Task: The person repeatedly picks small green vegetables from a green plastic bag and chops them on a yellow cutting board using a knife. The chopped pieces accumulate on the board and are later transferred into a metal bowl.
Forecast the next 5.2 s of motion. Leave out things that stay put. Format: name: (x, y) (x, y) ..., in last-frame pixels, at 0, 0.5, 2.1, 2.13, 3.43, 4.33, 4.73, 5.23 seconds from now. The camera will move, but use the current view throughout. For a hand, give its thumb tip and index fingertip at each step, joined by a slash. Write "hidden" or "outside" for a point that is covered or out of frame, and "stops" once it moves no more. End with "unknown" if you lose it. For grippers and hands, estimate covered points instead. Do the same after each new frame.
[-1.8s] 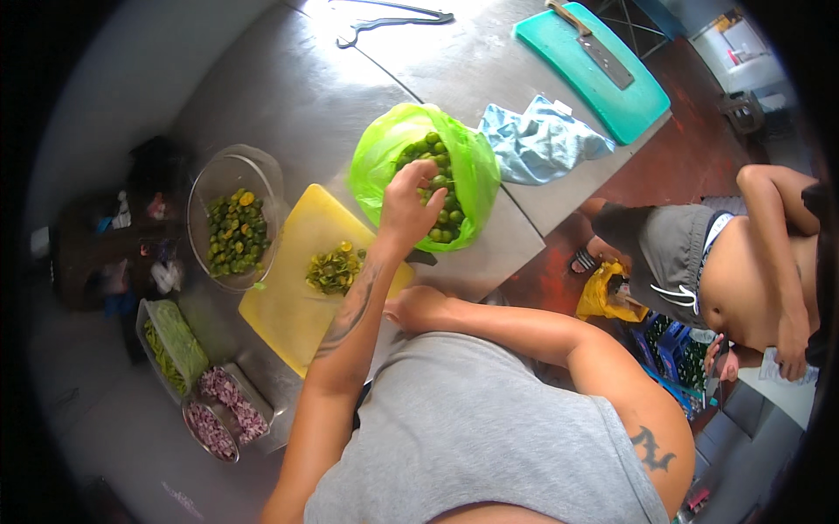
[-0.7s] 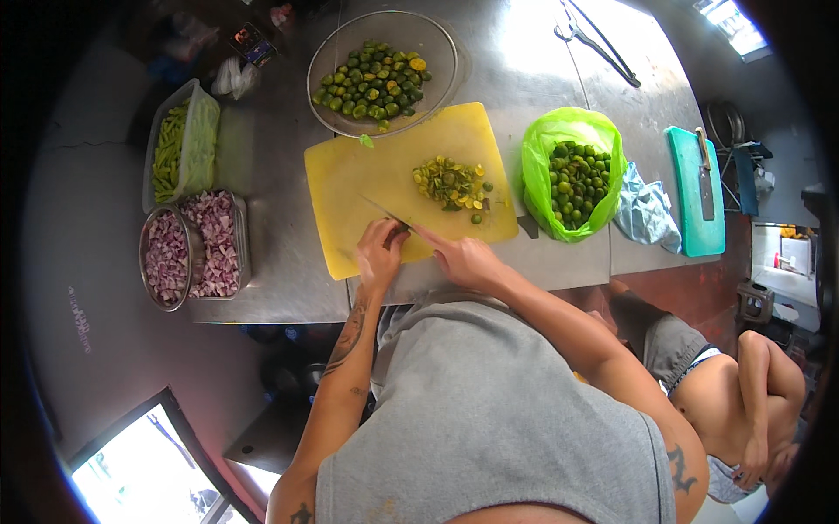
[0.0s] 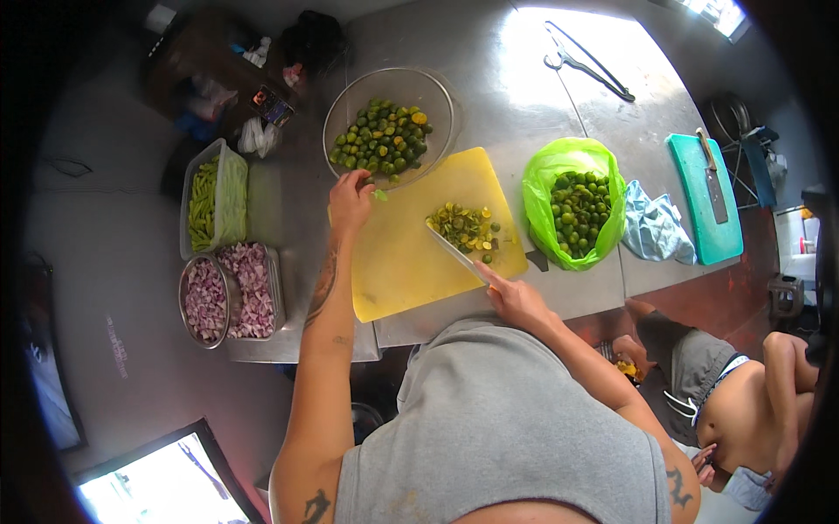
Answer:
orange-handled knife: (469, 265) (464, 261) hidden hidden (474, 274) (432, 272) (468, 291) (471, 268)
small green calamansi: hidden hidden hidden hidden (464, 241) (421, 277) (423, 277) (367, 175)
left hand: (369, 186)/(366, 175) (373, 175)/(371, 167) (572, 158)/(571, 148) (571, 159)/(569, 145) (468, 250)/(463, 232) (425, 280)/(419, 270) (426, 282)/(418, 268) (368, 179)/(364, 169)
right hand: (493, 292)/(479, 260) (491, 294)/(476, 263) (488, 302)/(467, 277) (489, 304)/(467, 279) (492, 301)/(477, 271) (465, 299)/(443, 270) (494, 313)/(475, 283) (493, 295)/(480, 264)

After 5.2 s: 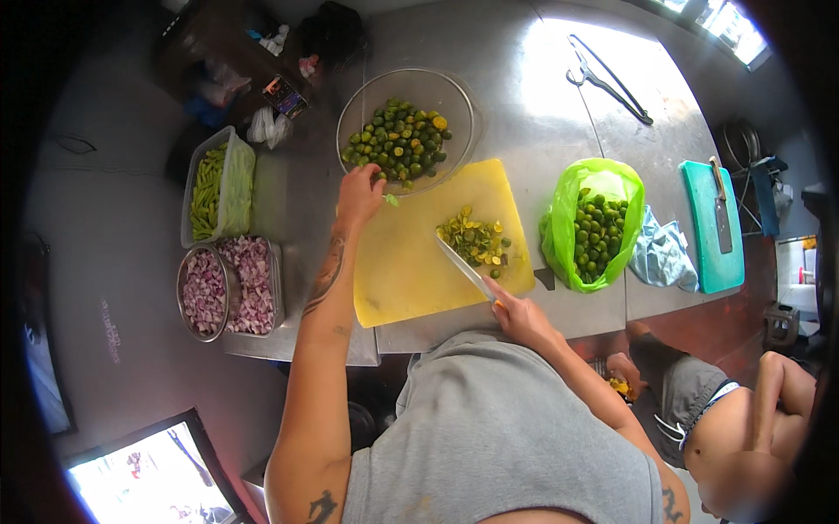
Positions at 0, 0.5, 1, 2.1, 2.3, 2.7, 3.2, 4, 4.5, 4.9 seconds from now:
orange-handled knife: (477, 280) (472, 277) (463, 273) hidden hidden (453, 287) (454, 295) (428, 278) (454, 283) (457, 280)
small green calamansi: hidden hidden hidden (573, 255) (511, 257) (421, 286) (421, 285) (426, 284) (374, 208) (375, 168)
left hand: (380, 181)/(376, 170) (378, 175)/(380, 164) (376, 160)/(368, 148) (566, 261)/(574, 244) (511, 269)/(513, 253) (423, 290)/(417, 278) (430, 287)/(423, 278) (430, 287)/(424, 277) (380, 215)/(370, 201) (378, 174)/(375, 165)
right hand: (498, 309)/(487, 277) (494, 310)/(484, 276) (481, 309)/(470, 276) (476, 312)/(471, 301) (479, 314)/(469, 289) (479, 318)/(465, 286) (484, 323)/(466, 293) (461, 306)/(442, 278) (481, 308)/(466, 278) (483, 309)/(469, 280)

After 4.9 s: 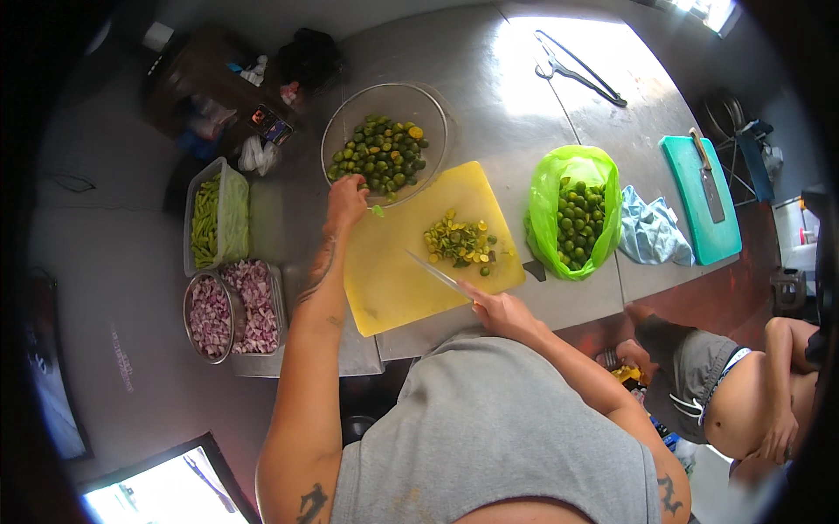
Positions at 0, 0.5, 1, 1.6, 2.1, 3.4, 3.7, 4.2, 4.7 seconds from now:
orange-handled knife: (450, 282) (446, 279) (448, 286) (452, 294) (453, 297) (457, 291) (452, 287) (446, 285) (471, 300)
green plastic bag of calamansi: (574, 212) (574, 212) (574, 212) (578, 227) (586, 219) (584, 227) stops
small green calamansi: hidden hidden hidden hidden hidden hidden (538, 256) (567, 241) (447, 222)
left hand: (365, 189)/(361, 181) (364, 182)/(360, 172) (564, 214)/(577, 200) (618, 294)/(624, 266) (600, 279)/(611, 259) (580, 255)/(581, 239) (533, 262)/(538, 249) (565, 247)/(561, 232) (457, 220)/(447, 211)
right hand: (478, 308)/(462, 280) (473, 309)/(456, 282) (462, 309)/(449, 289) (472, 325)/(458, 295) (473, 326)/(456, 292) (474, 311)/(467, 302) (483, 314)/(477, 303) (473, 310)/(474, 306) (492, 319)/(475, 295)

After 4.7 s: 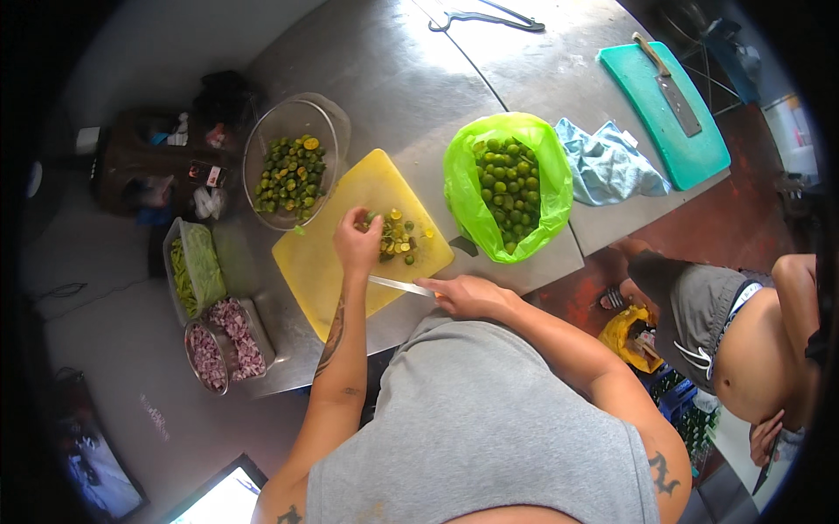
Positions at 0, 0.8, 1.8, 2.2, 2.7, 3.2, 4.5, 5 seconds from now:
orange-handled knife: (413, 288) (415, 292) (421, 294) (424, 292) (416, 290) (393, 280) (396, 269) (398, 268)
small green calamansi: hidden hidden hidden (476, 198) (459, 198) (362, 281) (339, 270) (293, 205)
left hand: (378, 213)/(367, 207) (444, 191)/(448, 164) (475, 205)/(465, 180) (475, 207)/(468, 188) (454, 210)/(452, 187) (367, 285)/(357, 279) (344, 268)/(334, 261) (292, 208)/(289, 201)
right hand: (439, 303)/(417, 281) (437, 303)/(408, 287) (433, 304)/(409, 287) (433, 304)/(414, 289) (430, 302)/(409, 282) (425, 307)/(403, 277) (427, 296)/(404, 268) (432, 291)/(409, 266)

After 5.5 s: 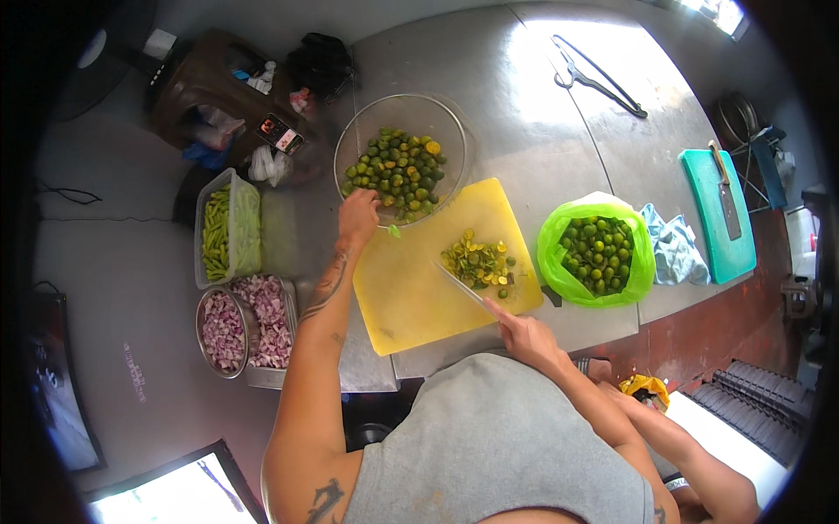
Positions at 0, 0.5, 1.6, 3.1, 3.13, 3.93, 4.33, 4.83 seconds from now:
orange-handled knife: (476, 297) (466, 298) (470, 292) (484, 305) (484, 305) (476, 301) (468, 296) (538, 295)
small green calamansi: hidden hidden (441, 289) (415, 261) (409, 243) hidden hidden hidden
left hand: (375, 201)/(373, 196) (524, 241)/(528, 223) (444, 293)/(440, 280) (422, 266)/(415, 254) (414, 249)/(406, 237) (405, 152)/(403, 150) (379, 167)/(371, 157) (506, 273)/(483, 229)
right hand: (504, 328)/(487, 299) (490, 328)/(475, 303) (495, 326)/(481, 294) (510, 342)/(497, 308) (508, 340)/(497, 306) (498, 332)/(487, 301) (495, 324)/(479, 295) (542, 312)/(547, 285)

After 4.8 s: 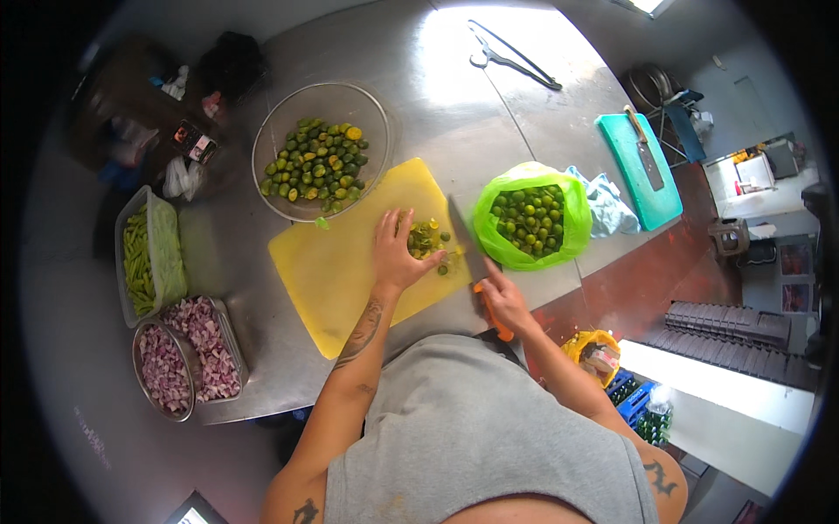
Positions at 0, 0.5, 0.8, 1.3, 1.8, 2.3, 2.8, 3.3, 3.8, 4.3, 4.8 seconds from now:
orange-handled knife: (476, 267) (430, 292) (397, 265) (440, 241) (466, 288) (412, 295) (412, 230) (420, 302) (411, 284) stops
pile of chopped calamansi pieces: (423, 240) (422, 241) (379, 202) (349, 176) (322, 153) stops
left hand: (440, 251)/(410, 211) (433, 240)/(417, 224) (395, 195)/(379, 180) (318, 125)/(308, 121) (385, 242)/(390, 226) (373, 240)/(391, 225) (289, 148)/(289, 137) (389, 266)/(389, 252) (266, 202)/(242, 194) (302, 212)/(281, 203) (301, 215)/(283, 200)
right hand: (484, 283)/(483, 257) (432, 304)/(436, 275) (396, 269)/(400, 237) (451, 272)/(449, 232) (470, 305)/(474, 281) (413, 315)/(416, 288) (421, 247)/(417, 210) (433, 320)/(428, 295) (436, 314)/(422, 291) (383, 115)/(404, 105) (399, 124)/(410, 111)

